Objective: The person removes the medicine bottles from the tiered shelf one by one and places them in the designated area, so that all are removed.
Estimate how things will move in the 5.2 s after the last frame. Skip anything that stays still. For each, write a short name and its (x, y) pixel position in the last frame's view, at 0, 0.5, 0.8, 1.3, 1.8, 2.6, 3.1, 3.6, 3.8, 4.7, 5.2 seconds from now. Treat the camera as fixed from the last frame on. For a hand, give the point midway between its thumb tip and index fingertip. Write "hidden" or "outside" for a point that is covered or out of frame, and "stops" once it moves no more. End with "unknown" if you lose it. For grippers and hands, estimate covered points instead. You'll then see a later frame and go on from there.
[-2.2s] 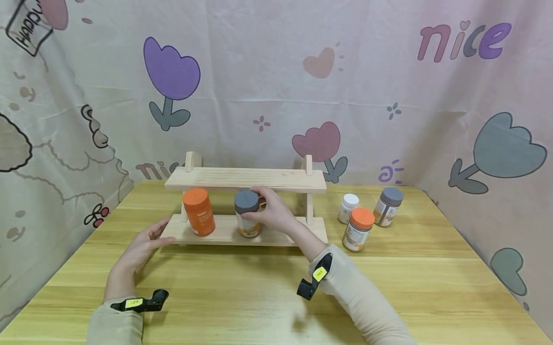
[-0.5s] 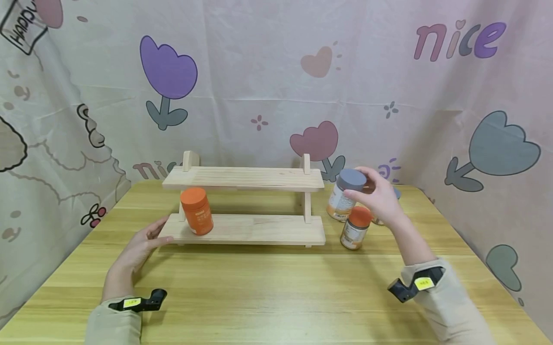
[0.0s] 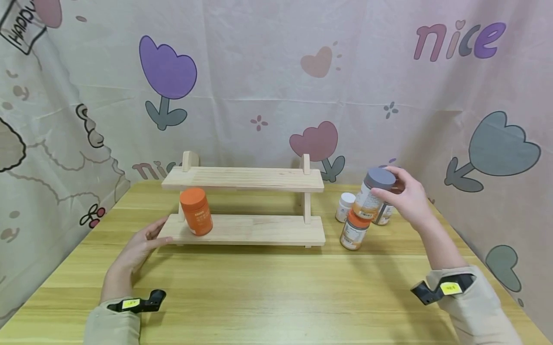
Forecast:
white medicine bottle with gray cap: (373, 195) (394, 199) (400, 208) (398, 225) (397, 230) stops
right hand: (376, 179) (400, 185) (405, 195) (401, 213) (400, 218) (400, 219) (404, 201) (368, 178) (343, 173) (242, 184) (207, 199)

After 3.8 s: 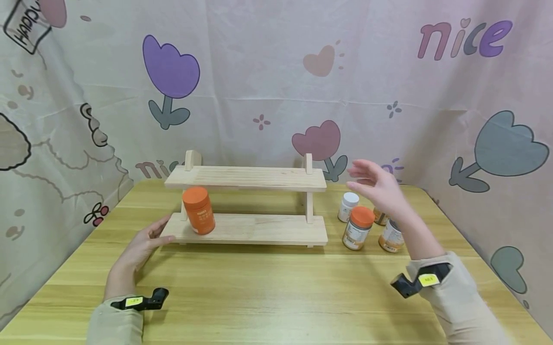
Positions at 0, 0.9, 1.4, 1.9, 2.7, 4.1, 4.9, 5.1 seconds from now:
all-orange medicine bottle: (199, 210) (199, 210) (199, 210) (199, 209) (199, 213) (258, 213) (316, 210) (333, 205)
right hand: (346, 173) (244, 183) (209, 198) (191, 203) (187, 209) (250, 207) (311, 204) (329, 199)

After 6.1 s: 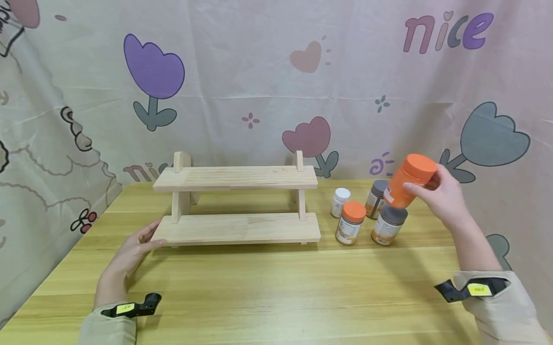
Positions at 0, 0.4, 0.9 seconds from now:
all-orange medicine bottle: (410, 181) (435, 189) hidden
right hand: (412, 175) (438, 184) unknown

